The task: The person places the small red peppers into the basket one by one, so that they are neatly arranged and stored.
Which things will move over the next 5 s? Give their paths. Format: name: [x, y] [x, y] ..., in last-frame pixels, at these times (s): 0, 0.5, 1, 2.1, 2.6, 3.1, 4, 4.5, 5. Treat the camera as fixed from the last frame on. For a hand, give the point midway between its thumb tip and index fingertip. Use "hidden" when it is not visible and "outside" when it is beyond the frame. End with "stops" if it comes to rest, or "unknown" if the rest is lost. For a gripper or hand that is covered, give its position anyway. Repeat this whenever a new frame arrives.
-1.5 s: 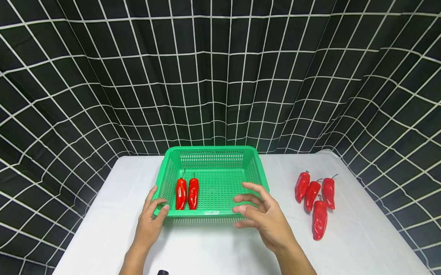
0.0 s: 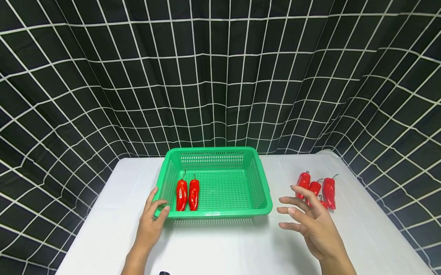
wrinkled red pepper: [323, 205] [323, 205] [323, 205] [323, 205] [323, 205] [323, 205] [324, 227] [329, 228] [337, 228]
right hand: [295, 196] [315, 197] [329, 200] [345, 201] [337, 207] [333, 208] [325, 208] [332, 210] [339, 207]

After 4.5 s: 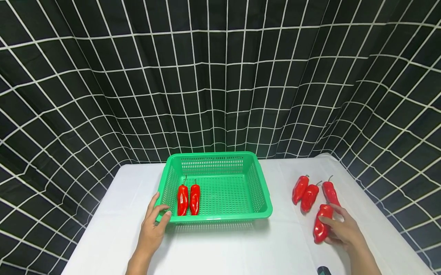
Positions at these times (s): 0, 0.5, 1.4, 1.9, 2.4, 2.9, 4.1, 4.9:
wrinkled red pepper: [322, 223] [328, 221] [339, 219] [337, 220] [324, 216] [304, 207] [261, 196] [245, 192]
right hand: [332, 212] [339, 209] [351, 206] [350, 206] [335, 201] [313, 190] [269, 181] [251, 178]

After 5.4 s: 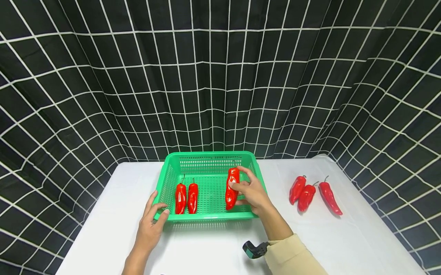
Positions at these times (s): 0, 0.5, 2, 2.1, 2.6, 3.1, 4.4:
wrinkled red pepper: [232, 189] [222, 191] [205, 196] stops
right hand: [238, 176] [226, 179] [207, 186] [206, 187] [208, 188] [206, 186] [219, 187]

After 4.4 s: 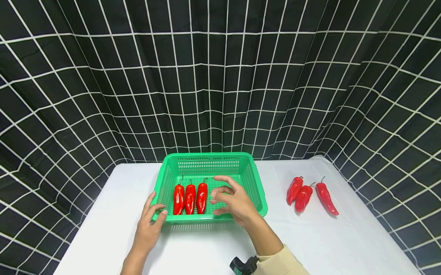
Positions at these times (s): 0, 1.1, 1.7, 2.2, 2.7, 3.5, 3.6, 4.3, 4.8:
right hand: [217, 187] [250, 195] [268, 192] [288, 187] [306, 185] [329, 176] [330, 175] [335, 177] [343, 178]

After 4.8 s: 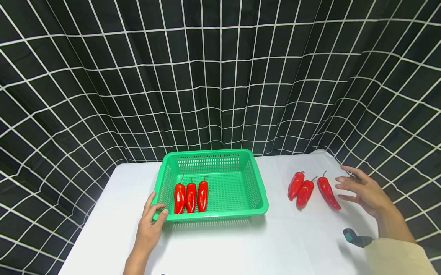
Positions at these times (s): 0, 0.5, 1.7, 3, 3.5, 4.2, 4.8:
long tapered red pepper: [328, 193] [328, 193] [327, 193] [332, 196] [335, 197] [336, 202] [335, 208]
right hand: [345, 173] [340, 178] [330, 184] [341, 188] [346, 189] [345, 192] [345, 197]

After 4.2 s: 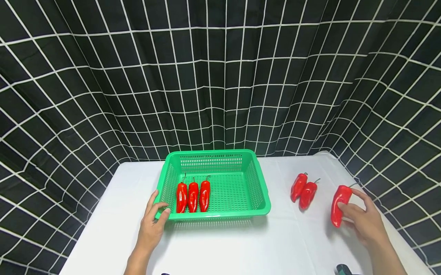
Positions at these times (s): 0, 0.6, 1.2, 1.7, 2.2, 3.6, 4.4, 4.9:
long tapered red pepper: [340, 204] [339, 211] [332, 215] [314, 211] [294, 204] [245, 185] [229, 186] [223, 185]
right hand: [349, 195] [349, 199] [343, 201] [325, 196] [303, 189] [252, 173] [234, 174] [227, 174]

